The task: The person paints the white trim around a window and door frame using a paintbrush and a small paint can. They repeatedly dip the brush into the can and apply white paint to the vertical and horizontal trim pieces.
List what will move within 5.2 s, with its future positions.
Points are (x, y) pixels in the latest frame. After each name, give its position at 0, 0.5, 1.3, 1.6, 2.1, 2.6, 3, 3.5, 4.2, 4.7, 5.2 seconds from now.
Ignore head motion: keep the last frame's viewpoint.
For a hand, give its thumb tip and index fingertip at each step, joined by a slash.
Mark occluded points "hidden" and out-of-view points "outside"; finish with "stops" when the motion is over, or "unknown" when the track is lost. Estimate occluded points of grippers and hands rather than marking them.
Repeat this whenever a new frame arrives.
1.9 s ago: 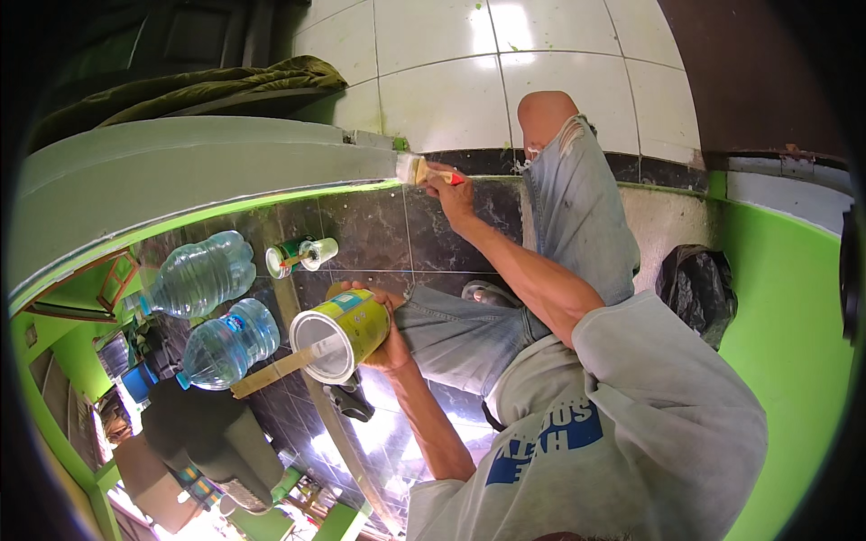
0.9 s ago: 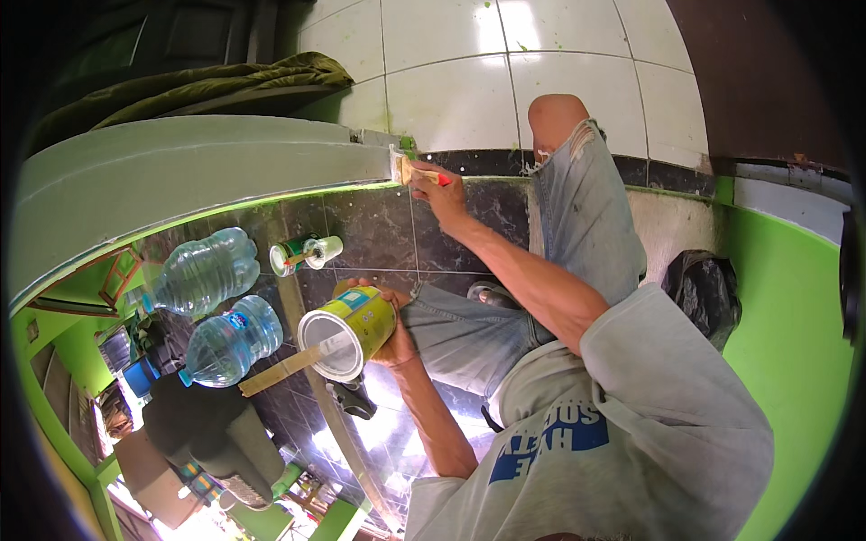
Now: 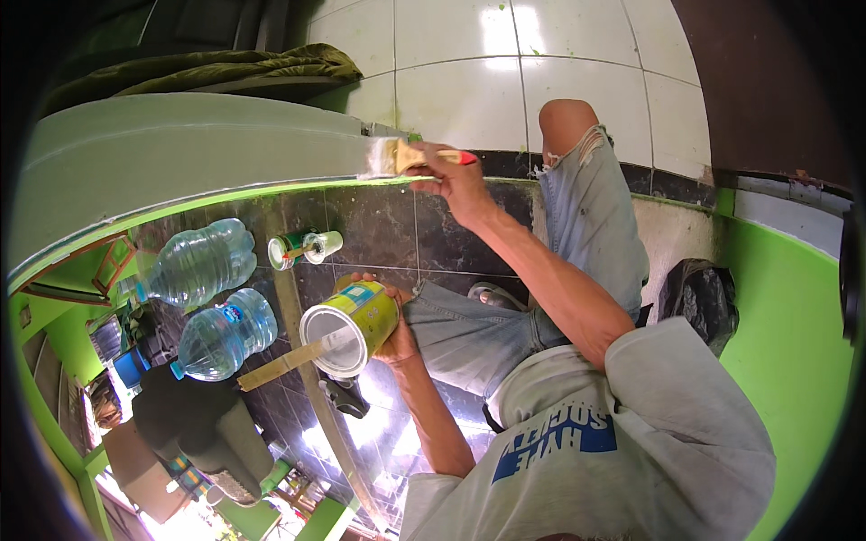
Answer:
wooden paintbrush with red handle tip: (410, 157) (423, 162) (395, 160) (422, 164) (359, 143) (369, 147) (426, 157) (419, 189) (400, 200) (426, 178) (401, 167)
right hand: (427, 151)/(413, 147) (434, 156)/(424, 153) (415, 158)/(403, 149) (426, 165)/(424, 156) (384, 141)/(372, 126) (375, 147)/(369, 131) (438, 152)/(431, 146) (417, 202)/(418, 181) (403, 219)/(398, 205) (425, 189)/(424, 177) (402, 175)/(396, 162)

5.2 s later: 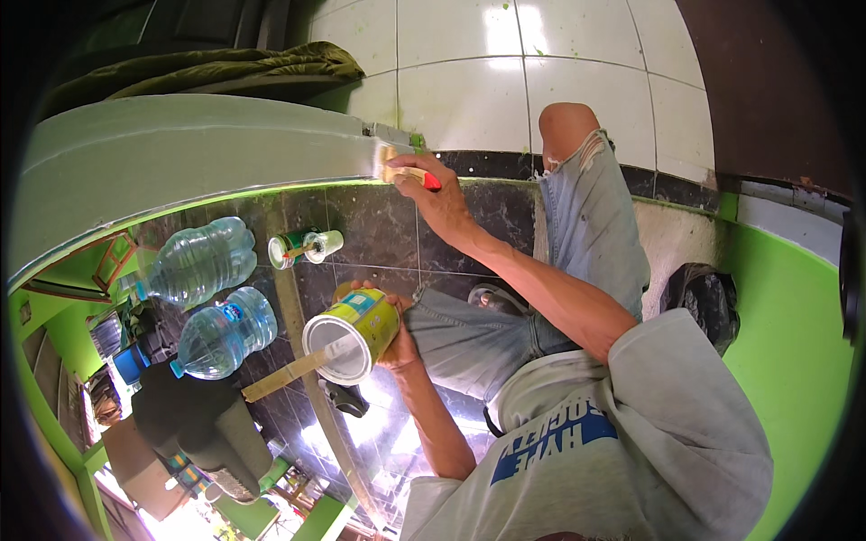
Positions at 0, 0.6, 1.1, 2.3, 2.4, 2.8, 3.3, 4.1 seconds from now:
wooden paintbrush with red handle tip: (402, 169) (433, 123) (420, 118) (409, 111) (408, 109) (432, 122) (344, 84) (218, 42)
left hand: (343, 338)/(348, 291) (345, 344)/(341, 302) stops
right hand: (403, 177)/(397, 164) (433, 111)/(434, 117) (422, 109)/(419, 117) (413, 106)/(406, 106) (421, 100)/(410, 99) (433, 115)/(428, 116) (356, 78)/(345, 78) (233, 37)/(230, 36)

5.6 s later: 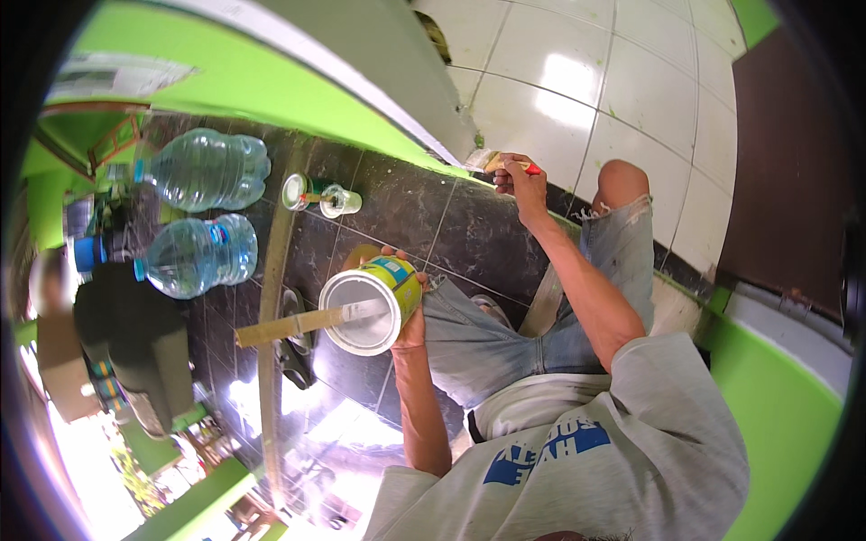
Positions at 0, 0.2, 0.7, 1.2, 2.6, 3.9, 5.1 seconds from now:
wooden paintbrush with red handle tip: (501, 162) (497, 141) (511, 173) (486, 142) (687, 109) hidden hidden
yellow paint can with wooden stir stick: (369, 304) (376, 304) (408, 276) (413, 271) (313, 354) hidden hidden
left hand: (360, 298)/(363, 259) (356, 301)/(362, 262) (361, 293)/(375, 255) (361, 290)/(375, 252) (254, 318)/(328, 243) unknown
right hand: (507, 159)/(501, 157) (508, 135)/(502, 129) (518, 182)/(510, 166) (508, 189)/(481, 172) (766, 80)/(707, 76) unknown

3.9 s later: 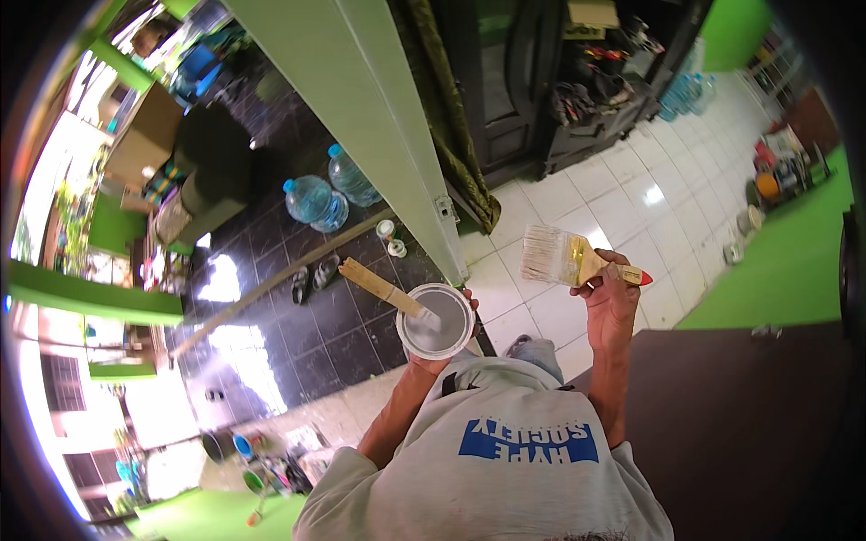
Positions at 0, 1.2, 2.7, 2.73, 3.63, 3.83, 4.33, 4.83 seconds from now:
wooden paintbrush with red handle tip: (586, 262) (556, 131) (631, 52) (623, 58) (567, 146) (562, 137) (552, 110) (555, 104)
yellow paint can with wooden stir stick: (436, 322) (509, 264) (566, 193) (563, 191) (539, 207) stops
left hand: (403, 307)/(446, 288) (481, 291)/(490, 243) (582, 238)/(540, 200) (581, 239)/(538, 203) (554, 267)/(517, 234) (547, 270)/(512, 238) (542, 264)/(507, 229) (546, 266)/(524, 230)
right hand: (609, 268)/(595, 252) (565, 116)/(555, 117) (634, 44)/(614, 44) (630, 58)/(611, 57) (573, 149)/(558, 149) (563, 135)/(550, 137) (550, 107)/(541, 106) (560, 107)/(538, 109)

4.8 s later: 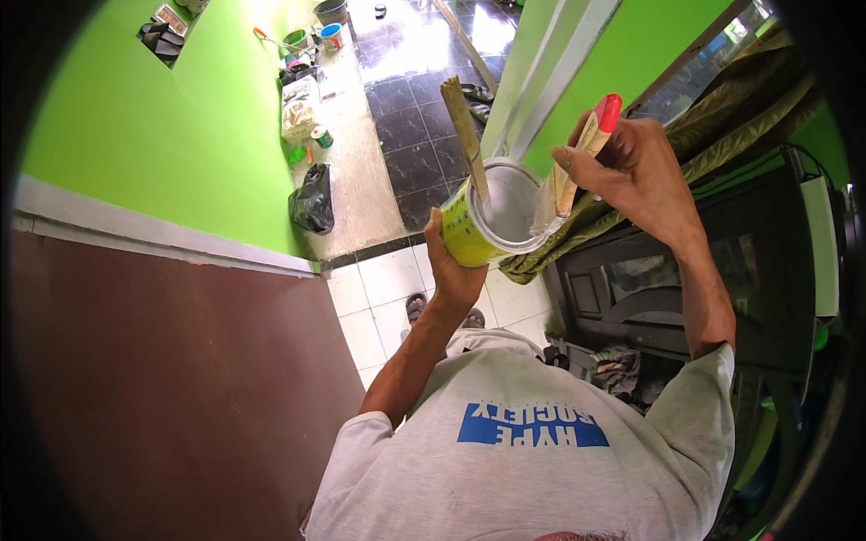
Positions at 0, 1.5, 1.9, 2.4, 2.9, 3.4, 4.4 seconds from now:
wooden paintbrush with red handle tip: (571, 169) (668, 59) (634, 92) (640, 73) (702, 19) (594, 127) (650, 58)
yellow paint can with wooden stir stick: (492, 214) (447, 224) stops
left hand: (430, 212)/(467, 196) (401, 223)/(445, 196) (399, 227)/(440, 204) stops
right hand: (561, 157)/(567, 159) (660, 87)/(683, 60) (636, 109)/(640, 85) (641, 95)/(648, 70) (695, 36)/(710, 14) (599, 137)/(599, 118) (651, 70)/(659, 51)

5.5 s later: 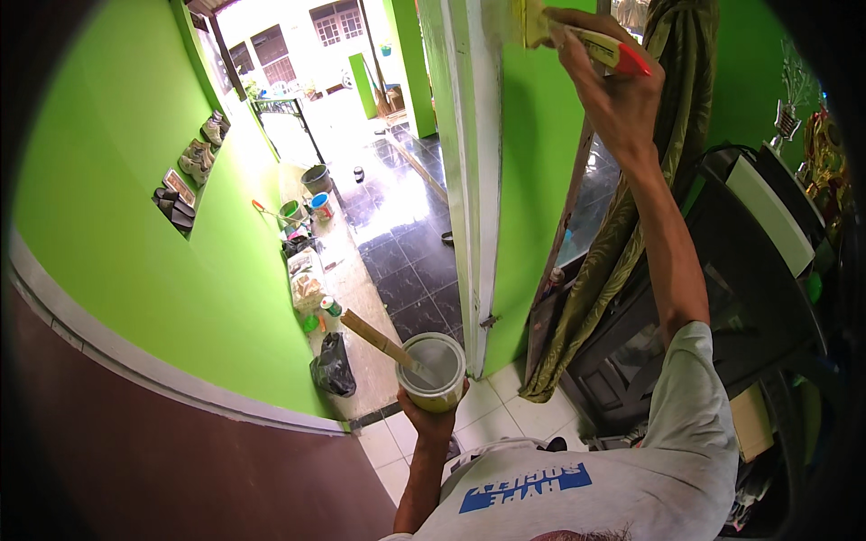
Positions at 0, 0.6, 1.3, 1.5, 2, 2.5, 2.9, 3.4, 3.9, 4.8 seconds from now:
wooden paintbrush with red handle tip: (558, 30) (557, 85) (537, 73) (553, 73) outside outside outside hidden outside hidden
right hand: (562, 38)/(557, 15) (558, 86)/(553, 67) (535, 85)/(536, 62) (547, 75)/(538, 53) outside outside outside unknown

